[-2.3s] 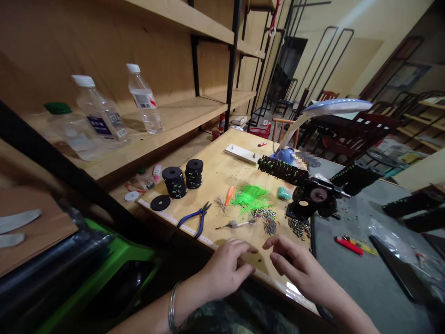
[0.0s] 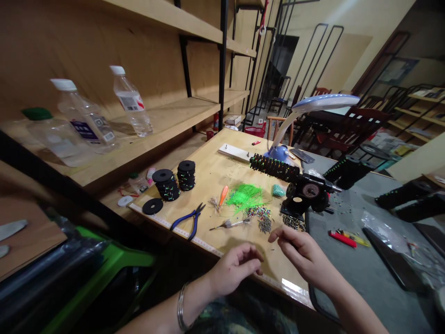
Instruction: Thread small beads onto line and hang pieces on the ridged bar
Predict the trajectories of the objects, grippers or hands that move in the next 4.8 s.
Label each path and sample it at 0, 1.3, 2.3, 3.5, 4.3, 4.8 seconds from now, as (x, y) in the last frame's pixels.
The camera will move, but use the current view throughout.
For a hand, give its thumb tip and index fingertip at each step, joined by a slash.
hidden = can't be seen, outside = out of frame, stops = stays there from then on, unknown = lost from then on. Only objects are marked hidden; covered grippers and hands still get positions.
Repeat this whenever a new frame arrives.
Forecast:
thin fishing line with small beads: (272, 249) (273, 250) (265, 239) (282, 230) (278, 229) (277, 233)
left hand: (263, 262)/(261, 262) (269, 259)/(264, 264) (259, 254)/(256, 261) (290, 236)/(283, 239) (286, 239)/(281, 245) (271, 248)/(266, 255)
right hand: (281, 239)/(272, 245) (281, 240)/(273, 246) (281, 237)/(269, 235) (288, 225)/(275, 223) (286, 225)/(275, 225) (288, 221)/(276, 223)

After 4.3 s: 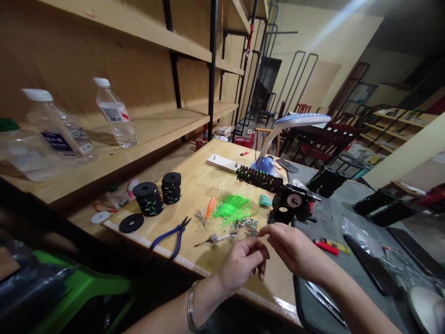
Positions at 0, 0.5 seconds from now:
left hand: (270, 252)/(266, 258) (256, 262)/(252, 270)

